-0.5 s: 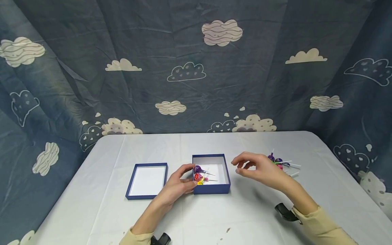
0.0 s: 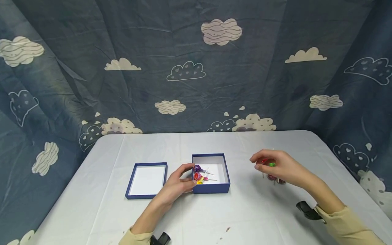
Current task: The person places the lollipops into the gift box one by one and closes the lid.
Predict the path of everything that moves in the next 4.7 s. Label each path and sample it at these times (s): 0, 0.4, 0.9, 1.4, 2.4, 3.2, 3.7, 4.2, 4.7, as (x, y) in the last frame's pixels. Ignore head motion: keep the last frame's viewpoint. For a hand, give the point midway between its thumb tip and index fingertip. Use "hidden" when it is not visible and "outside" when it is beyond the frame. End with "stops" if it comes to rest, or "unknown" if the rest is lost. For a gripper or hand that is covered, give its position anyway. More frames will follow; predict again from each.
purple lollipop: (282, 181) (282, 181) (282, 181) (282, 179) (282, 179) (281, 179) (274, 175) (263, 172) (249, 169)
right hand: (257, 165) (269, 168) (283, 171) (286, 175) (285, 178) (284, 178) (277, 174) (266, 171) (253, 169)

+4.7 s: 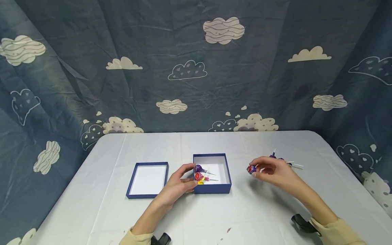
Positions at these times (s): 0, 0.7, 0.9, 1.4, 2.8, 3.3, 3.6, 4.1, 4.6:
purple lollipop: (251, 169) (231, 164) (224, 160) (211, 159) (203, 168) (203, 169) (203, 170) stops
right hand: (255, 170) (236, 163) (230, 161) (216, 159) (209, 169) (208, 170) (208, 171) (208, 169) (209, 161)

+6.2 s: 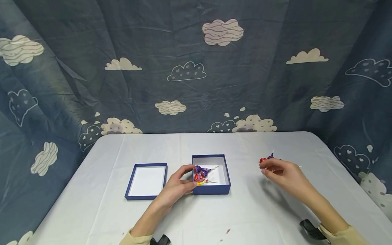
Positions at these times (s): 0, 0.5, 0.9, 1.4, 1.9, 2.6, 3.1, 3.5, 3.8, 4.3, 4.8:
dark pink lollipop: (280, 168) (280, 168) (280, 168) (279, 169) (279, 168) (279, 168) (280, 166) (277, 164) (275, 163) (264, 162) (253, 160)
right hand: (265, 169) (280, 165) (287, 166) (285, 167) (283, 168) (281, 168) (282, 166) (279, 163) (277, 163) (267, 162) (256, 160)

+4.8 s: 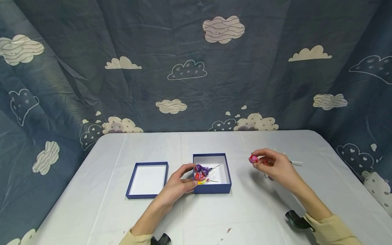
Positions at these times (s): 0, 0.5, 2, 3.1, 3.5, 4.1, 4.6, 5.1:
dark pink lollipop: (254, 159) (240, 158) (211, 160) (205, 163) (206, 164) (205, 165) (207, 165) (209, 165)
right hand: (257, 160) (245, 158) (216, 160) (209, 163) (209, 165) (210, 165) (211, 164) (211, 161)

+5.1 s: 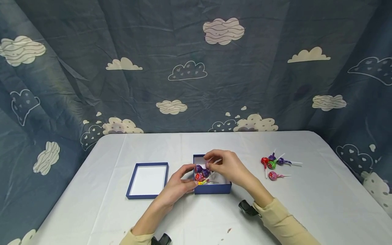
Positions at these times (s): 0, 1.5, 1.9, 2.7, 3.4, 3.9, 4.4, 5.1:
light pink lollipop: (273, 176) (273, 176) (273, 176) (272, 175) (268, 172) (256, 168) (241, 163) (216, 161)
right hand: (211, 162) (253, 167) (269, 172) (275, 175) (271, 173) (259, 169) (244, 164) (221, 162)

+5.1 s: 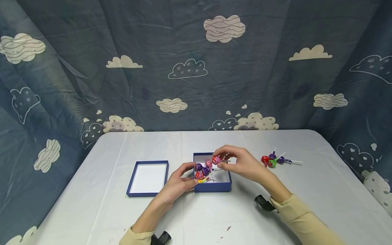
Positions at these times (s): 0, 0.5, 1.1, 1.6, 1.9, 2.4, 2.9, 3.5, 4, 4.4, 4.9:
light pink lollipop: (216, 160) (210, 166) (209, 171) (214, 181) stops
right hand: (221, 161) (216, 166) (215, 171) (216, 169) (218, 166) (225, 163) (240, 162) (260, 162) (270, 158) (272, 157) (269, 157)

